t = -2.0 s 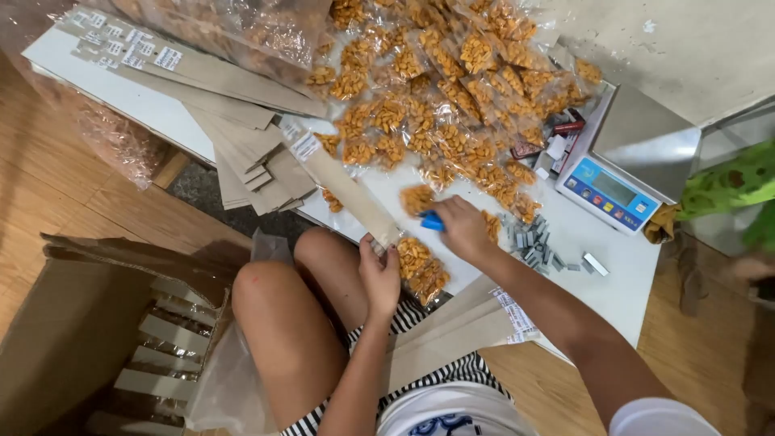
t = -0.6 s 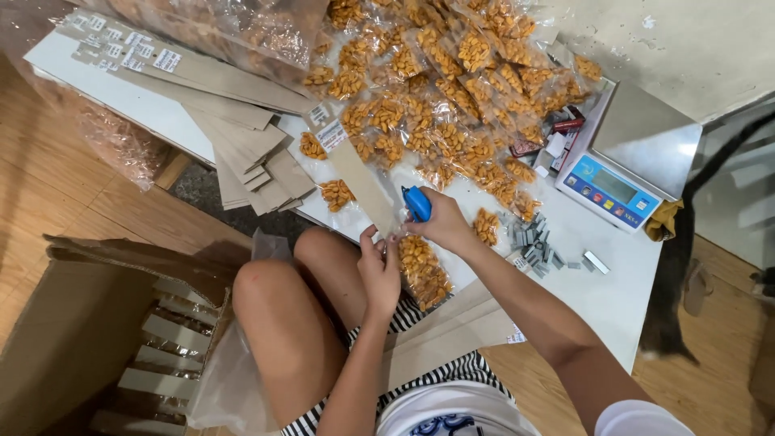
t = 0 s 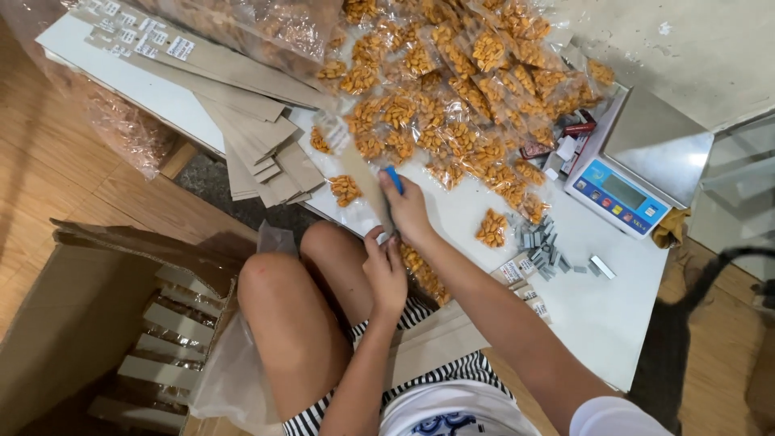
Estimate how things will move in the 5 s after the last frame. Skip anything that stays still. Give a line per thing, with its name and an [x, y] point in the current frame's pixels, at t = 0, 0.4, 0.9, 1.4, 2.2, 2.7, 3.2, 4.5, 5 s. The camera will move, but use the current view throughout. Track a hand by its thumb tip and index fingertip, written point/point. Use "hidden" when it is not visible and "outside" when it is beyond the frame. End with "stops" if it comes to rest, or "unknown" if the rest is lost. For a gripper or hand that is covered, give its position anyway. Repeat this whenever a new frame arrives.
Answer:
blue stapler: [394, 182] [404, 206] [443, 199] [409, 206] [398, 178] [464, 174] [413, 172] [416, 186] [397, 169]
labeled cardboard strip for snack packets: [381, 214] [349, 219] [379, 215] [379, 216] [395, 221] [397, 224] [401, 228] [408, 231] [410, 232]
small clear packet of orange snacks: [345, 189] [385, 188] [442, 250] [420, 246] hidden hidden hidden hidden hidden
small clear packet of orange snacks: hidden hidden hidden hidden hidden [425, 208] [423, 242] hidden hidden
left hand: [388, 243]/[382, 230] [365, 242]/[360, 234] [400, 242]/[386, 223] [384, 239]/[388, 229] [400, 234]/[391, 228] [386, 231]/[385, 228] [400, 237]/[394, 227] stops
right hand: [381, 174]/[380, 189] [416, 210]/[399, 196] [433, 224]/[430, 196] [404, 228]/[400, 203] [382, 176]/[385, 194] [445, 192]/[447, 166] [389, 187]/[401, 173] [412, 209]/[411, 180] [379, 173]/[388, 188]

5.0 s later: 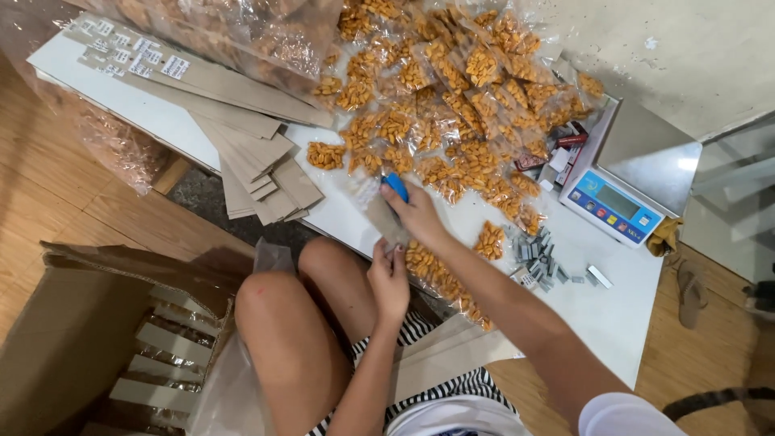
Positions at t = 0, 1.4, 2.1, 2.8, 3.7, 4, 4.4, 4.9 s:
blue stapler: [395, 187] [392, 179] [420, 209] [375, 184] [384, 176] [371, 189] [432, 220] [433, 227]
labeled cardboard strip for snack packets: [409, 248] [415, 251] [424, 261] [412, 256] [424, 264] [416, 268] [347, 367] [118, 403]
left hand: [398, 248]/[392, 239] [394, 251]/[389, 244] [375, 247]/[378, 236] [387, 247]/[380, 242] [375, 245]/[364, 236] [384, 249]/[373, 244] [318, 378]/[330, 345] [110, 423]/[111, 426]
right hand: [377, 190]/[386, 205] [372, 185]/[381, 188] [410, 233]/[409, 210] [357, 195]/[366, 178] [367, 198]/[373, 165] [361, 182]/[360, 197] [435, 184]/[417, 205] [437, 195]/[420, 213]

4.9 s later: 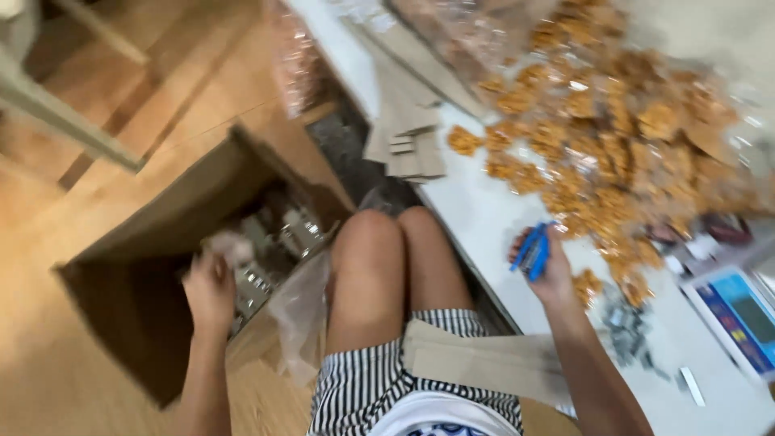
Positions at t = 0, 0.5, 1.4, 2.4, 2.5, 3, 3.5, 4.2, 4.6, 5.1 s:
blue stapler: [532, 251] [604, 284] [584, 224] [527, 262] [534, 255] [545, 227] [542, 292] [534, 236] [529, 219] [588, 171]
labeled cardboard strip for snack packets: hidden hidden [435, 234] [509, 163] [506, 163] [531, 172] [503, 168] [509, 164] [516, 165] [490, 182]
small clear packet of orange snacks: hidden hidden [538, 225] [508, 283] [509, 283] [509, 289] [501, 281] hidden hidden hidden
small clear packet of orange snacks: hidden hidden hidden [592, 228] [592, 228] [592, 228] [560, 260] [511, 273] [510, 275] [503, 273]
left hand: [222, 268]/[222, 270] [446, 371]/[463, 339] [393, 289]/[396, 281] [513, 260]/[509, 230] [510, 258]/[500, 231] [512, 265]/[511, 242] [492, 247]/[492, 227] [497, 245]/[498, 228] [496, 252]/[493, 232] [483, 247]/[481, 229]
right hand: [551, 223]/[526, 232] [578, 281]/[593, 278] [573, 229]/[592, 219] [516, 266]/[524, 245] [518, 258]/[533, 240] [539, 214]/[527, 231] [556, 293]/[549, 281] [511, 239]/[534, 226] [542, 196]/[524, 204] [573, 185]/[592, 179]

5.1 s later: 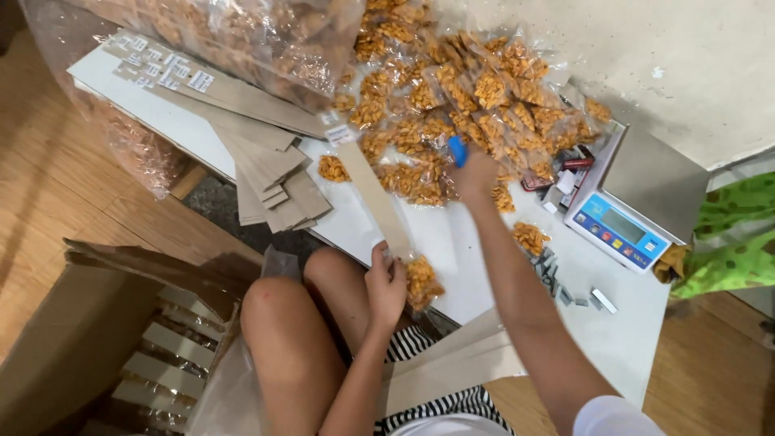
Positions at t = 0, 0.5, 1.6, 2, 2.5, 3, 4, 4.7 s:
blue stapler: [457, 151] [436, 220] [431, 208] [416, 219] [394, 195] [399, 187] [389, 197] [430, 211]
labeled cardboard strip for snack packets: [374, 197] [385, 196] [365, 220] [376, 211] [379, 217] [373, 225] [377, 227] [372, 235]
small clear packet of orange snacks: hidden hidden [402, 207] [415, 270] [409, 275] [412, 269] hidden hidden
left hand: [393, 262]/[386, 244] [392, 253]/[391, 239] [387, 261]/[375, 244] [388, 253]/[377, 238] [388, 251]/[382, 246] [389, 257]/[384, 249] [383, 256]/[377, 244] [360, 247]/[369, 238]
right hand: [450, 168]/[463, 157] [417, 246]/[424, 220] [420, 211]/[420, 194] [400, 238]/[404, 221] [384, 187]/[383, 208] [406, 194]/[400, 175] [379, 187]/[378, 209] [411, 237]/[413, 211]

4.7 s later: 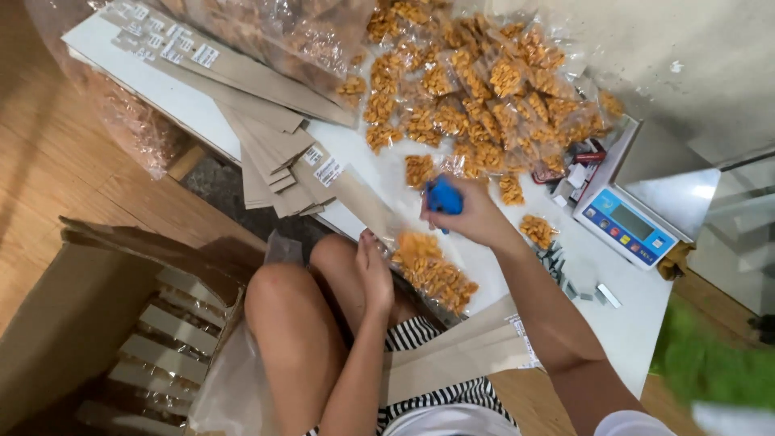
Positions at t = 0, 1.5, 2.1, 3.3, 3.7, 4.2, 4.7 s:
blue stapler: [443, 197] [410, 183] [434, 178] [477, 196] [458, 204] [414, 180] [511, 148]
labeled cardboard strip for snack packets: [380, 220] [389, 236] [391, 237] [418, 246] [423, 249] [424, 254] [431, 255]
small clear packet of orange snacks: hidden hidden hidden [437, 211] [436, 254] [426, 257] [434, 255]
left hand: [368, 232]/[376, 224] [390, 242]/[379, 227] [373, 234]/[374, 226] [407, 242]/[403, 243] [380, 236]/[396, 225] [407, 239]/[399, 231] [408, 240]/[400, 235]
right hand: [422, 224]/[426, 197] [415, 193]/[415, 173] [411, 192]/[423, 175] [456, 210]/[479, 185] [437, 232]/[443, 205] [408, 169]/[402, 191] [514, 160]/[523, 137]

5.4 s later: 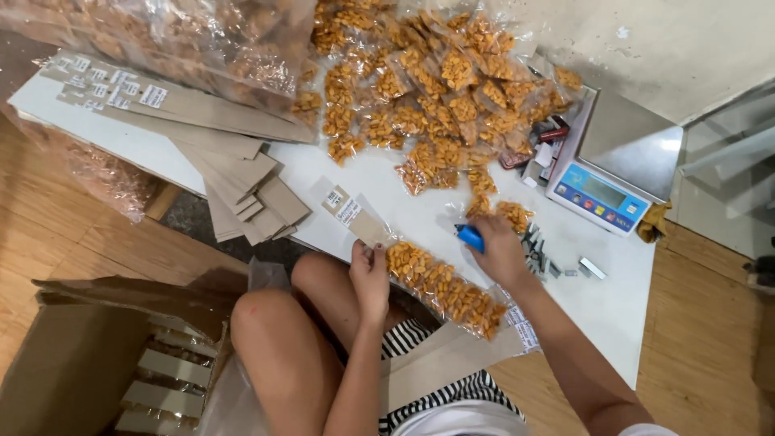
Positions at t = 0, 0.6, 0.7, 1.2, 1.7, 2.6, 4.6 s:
blue stapler: [470, 237] [407, 211] [394, 211] [371, 187] [486, 160] [370, 187] [455, 123]
small clear packet of orange snacks: [480, 207] [397, 255] [399, 255] hidden hidden hidden hidden
left hand: [379, 249]/[375, 242] [359, 245]/[365, 234] [373, 244]/[368, 233] [378, 249]/[368, 244] [376, 244]/[365, 240] [366, 251]/[355, 247] [413, 367]/[427, 358]
right hand: [466, 247]/[470, 223] [394, 228]/[397, 203] [385, 230]/[385, 206] [358, 184]/[363, 208] [484, 167]/[494, 140] [348, 198]/[354, 176] [446, 139]/[439, 106]

